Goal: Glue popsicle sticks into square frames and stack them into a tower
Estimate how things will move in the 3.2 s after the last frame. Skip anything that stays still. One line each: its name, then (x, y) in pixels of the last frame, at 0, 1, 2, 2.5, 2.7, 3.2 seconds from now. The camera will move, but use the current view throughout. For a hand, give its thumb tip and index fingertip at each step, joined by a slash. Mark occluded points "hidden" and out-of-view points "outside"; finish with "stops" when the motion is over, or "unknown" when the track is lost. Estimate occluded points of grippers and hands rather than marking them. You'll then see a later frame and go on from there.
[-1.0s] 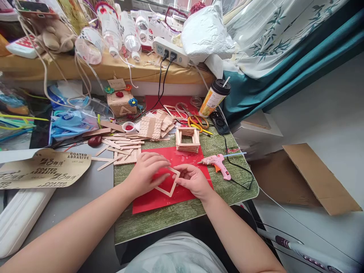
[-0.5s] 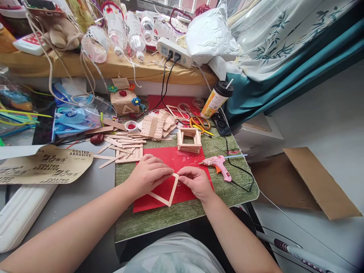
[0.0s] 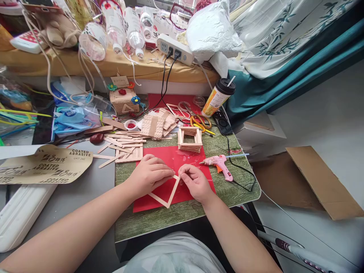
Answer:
square popsicle stick frame: (164, 189) (163, 181) (164, 177) (163, 186) (163, 189) (166, 174)
left hand: (170, 177)/(175, 173) (167, 170)/(170, 168) (165, 166)/(165, 165) (168, 174)/(172, 170) (169, 176)/(174, 173) (164, 164)/(164, 163)
right hand: (183, 173)/(182, 175) (189, 168)/(192, 168) (189, 166)/(188, 165) (179, 178)/(176, 173) (179, 178)/(178, 177) (201, 166)/(198, 164)

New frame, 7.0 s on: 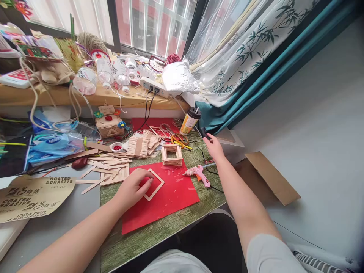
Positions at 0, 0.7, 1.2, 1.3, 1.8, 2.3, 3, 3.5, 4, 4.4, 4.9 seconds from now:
square popsicle stick frame: (151, 184) (151, 185) (153, 189) (153, 188) (157, 185) (155, 183) (152, 205) (148, 213) (149, 210) (153, 189) (162, 177)
left hand: (150, 180)/(152, 180) (144, 176)/(147, 171) (152, 181)/(155, 178) (151, 181)/(152, 175) (149, 180)/(146, 184) (145, 176)/(145, 174) (156, 189)/(156, 176) (157, 196)/(159, 184) (158, 193)/(160, 182) (151, 176)/(152, 175) (147, 179)/(147, 172)

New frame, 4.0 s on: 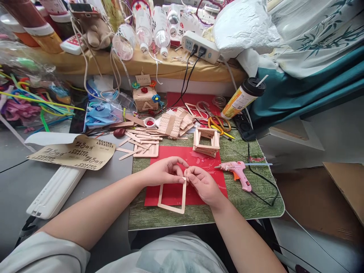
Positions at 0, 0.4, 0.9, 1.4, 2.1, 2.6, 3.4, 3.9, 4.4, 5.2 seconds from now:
square popsicle stick frame: (172, 194) (180, 173) (190, 162) (186, 158) (191, 159) (186, 157) (219, 136) (209, 132) (205, 127) (205, 132)
left hand: (185, 181)/(188, 169) (180, 160)/(180, 158) (175, 163)/(176, 155) (171, 152)/(168, 151) (163, 143)/(162, 149) (177, 163)/(175, 158) (172, 153)/(171, 155) (176, 159)/(174, 160) (175, 161)/(174, 164) (176, 162)/(175, 165)
right hand: (190, 173)/(189, 178) (198, 167)/(197, 167) (206, 159)/(207, 159) (203, 163)/(204, 160) (204, 162)/(206, 158) (197, 164)/(201, 161) (227, 150)/(229, 145) (187, 188)/(181, 186) (203, 135)/(203, 138) (203, 149)/(206, 147)

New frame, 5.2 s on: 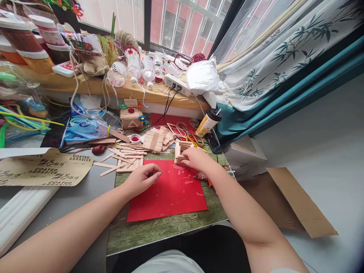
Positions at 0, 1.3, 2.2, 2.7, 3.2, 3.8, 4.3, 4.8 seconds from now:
small bunch of popsicle sticks: hidden hidden hidden hidden (137, 146) (127, 145) (129, 139) (164, 172)
left hand: (161, 173)/(159, 176) (164, 189)/(169, 184) (143, 164)/(146, 155) unknown
right hand: (183, 162)/(185, 160) (188, 162)/(187, 160) (168, 197)/(167, 201) (170, 198)/(169, 202) (170, 198)/(169, 202) (170, 197)/(169, 201) (170, 197)/(169, 201) (173, 171)/(174, 160)

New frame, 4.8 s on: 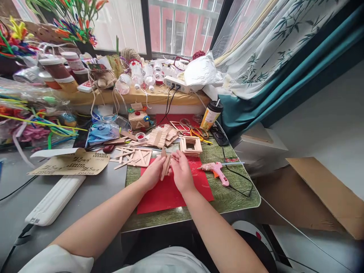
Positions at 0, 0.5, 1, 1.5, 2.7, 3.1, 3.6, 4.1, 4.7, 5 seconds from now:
small bunch of popsicle sticks: (166, 163) (150, 159) (147, 166) (156, 159) (161, 166) stops
right hand: (173, 161)/(175, 152) (158, 165)/(157, 157) (153, 171)/(153, 174) (157, 165)/(159, 164) (159, 167)/(157, 162) (160, 168)/(160, 157) (160, 167)/(160, 161) (162, 163)/(163, 163) stops

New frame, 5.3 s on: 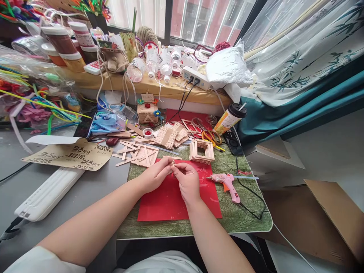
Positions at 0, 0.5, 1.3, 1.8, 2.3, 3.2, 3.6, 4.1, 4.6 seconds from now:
small bunch of popsicle sticks: (171, 165) (171, 163) (172, 165) (175, 166) (174, 168) (170, 170) (170, 172) (171, 170) (167, 178)
left hand: (172, 168)/(173, 170) (170, 163)/(171, 165) (173, 167)/(178, 165) (173, 168)/(171, 170) (178, 174)/(179, 170) (173, 172)/(176, 171) (175, 176)/(178, 172) (174, 174)/(177, 170) (180, 184)/(174, 191)
right hand: (172, 167)/(174, 166) (175, 164)/(176, 163) (174, 167)/(176, 162) (187, 163)/(187, 162) (178, 165)/(178, 163) (171, 171)/(170, 164) (170, 174)/(168, 167) (174, 173)/(171, 166) (168, 178)/(164, 171)

